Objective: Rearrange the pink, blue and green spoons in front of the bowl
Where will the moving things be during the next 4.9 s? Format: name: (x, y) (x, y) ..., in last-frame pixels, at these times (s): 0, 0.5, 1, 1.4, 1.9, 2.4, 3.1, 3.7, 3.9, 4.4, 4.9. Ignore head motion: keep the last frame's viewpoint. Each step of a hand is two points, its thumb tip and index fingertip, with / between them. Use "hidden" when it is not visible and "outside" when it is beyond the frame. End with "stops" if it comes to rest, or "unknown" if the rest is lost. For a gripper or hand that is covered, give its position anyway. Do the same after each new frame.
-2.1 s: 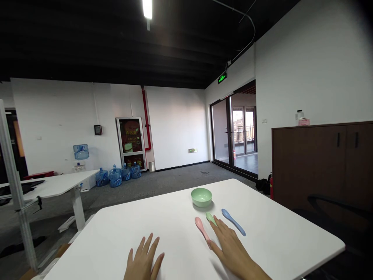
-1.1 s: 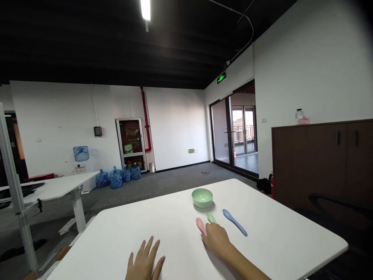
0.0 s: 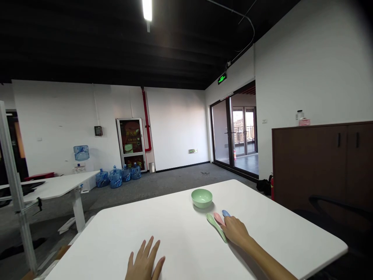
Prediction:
green spoon: (216, 226) (216, 226) (216, 226) (212, 221) (195, 224) (195, 228) (199, 234) stops
right hand: (221, 220)/(225, 226) (226, 227)/(227, 232) (219, 219)/(225, 228) (222, 227)/(216, 222) (205, 231)/(205, 236) (200, 234)/(203, 238) (210, 236)/(212, 220) (215, 240)/(214, 220) (214, 240)/(213, 221) (213, 240)/(212, 223) (223, 220)/(225, 226)

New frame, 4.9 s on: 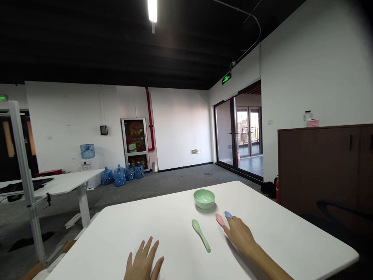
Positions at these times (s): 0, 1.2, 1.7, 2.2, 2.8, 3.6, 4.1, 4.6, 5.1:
pink spoon: (221, 222) (240, 216) (239, 217) (242, 219) stops
blue spoon: (228, 215) (228, 215) (228, 215) (230, 218) (222, 217) (215, 222) (214, 222) (218, 226) (218, 226)
right hand: (225, 221)/(227, 227) (247, 221)/(246, 226) (246, 219)/(247, 228) (241, 226)/(234, 215) (230, 225)/(230, 231) (225, 228)/(224, 232) (222, 226)/(224, 231) (213, 234)/(213, 219) (212, 240)/(212, 222)

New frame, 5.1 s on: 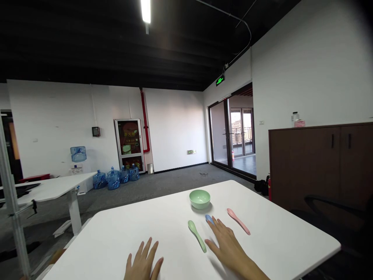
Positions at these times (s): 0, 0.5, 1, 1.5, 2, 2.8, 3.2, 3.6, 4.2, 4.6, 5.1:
pink spoon: (238, 221) (238, 221) (231, 214) (229, 214) (203, 215) (187, 231) (188, 234) (187, 233) (191, 241) stops
green spoon: (197, 235) (197, 235) (197, 235) (197, 235) (197, 235) (197, 235) (197, 235) (197, 235) (192, 227) (218, 211) (230, 214)
right hand: (208, 240)/(208, 222) (212, 231)/(211, 220) (238, 215)/(239, 221) (238, 220)/(237, 225) (212, 223)/(213, 230) (193, 238)/(192, 237) (197, 243)/(188, 236) (191, 230)/(195, 243) (204, 235)/(202, 238) (228, 217)/(227, 220) (241, 220)/(238, 221)

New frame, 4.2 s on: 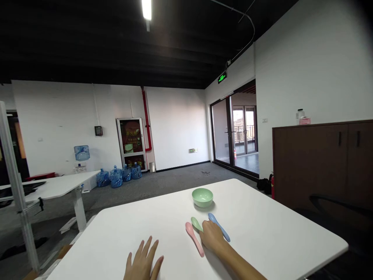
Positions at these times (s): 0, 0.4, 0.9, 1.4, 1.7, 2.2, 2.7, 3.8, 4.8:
green spoon: (197, 225) (222, 209) (234, 212) (233, 213) (233, 213) (235, 215) (238, 217) stops
right hand: (207, 232)/(205, 236) (231, 215)/(230, 218) (245, 218)/(242, 219) (245, 219)/(242, 221) (242, 218)/(242, 222) (230, 222)/(230, 210) (225, 234)/(226, 216) (226, 237)/(226, 220) (199, 240)/(199, 243)

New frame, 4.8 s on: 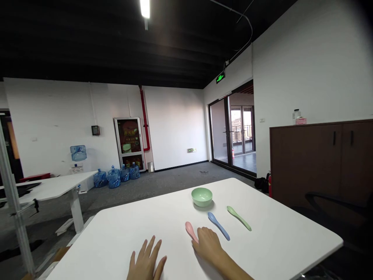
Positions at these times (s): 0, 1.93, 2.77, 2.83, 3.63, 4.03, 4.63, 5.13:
pink spoon: (191, 232) (205, 200) (205, 200) (205, 200) (205, 200) (205, 200) (202, 199) (201, 195)
right hand: (199, 239)/(199, 242) (208, 206)/(209, 199) (214, 235)/(215, 220) (214, 235)/(215, 220) (214, 234)/(214, 220) (210, 212)/(210, 209) (205, 199)/(207, 197) (204, 195)/(207, 199)

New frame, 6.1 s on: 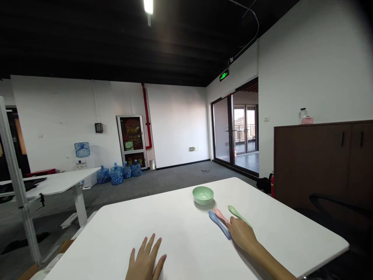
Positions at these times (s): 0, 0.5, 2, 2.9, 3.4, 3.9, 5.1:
blue spoon: (220, 224) (220, 224) (200, 222) (198, 225) (202, 231) stops

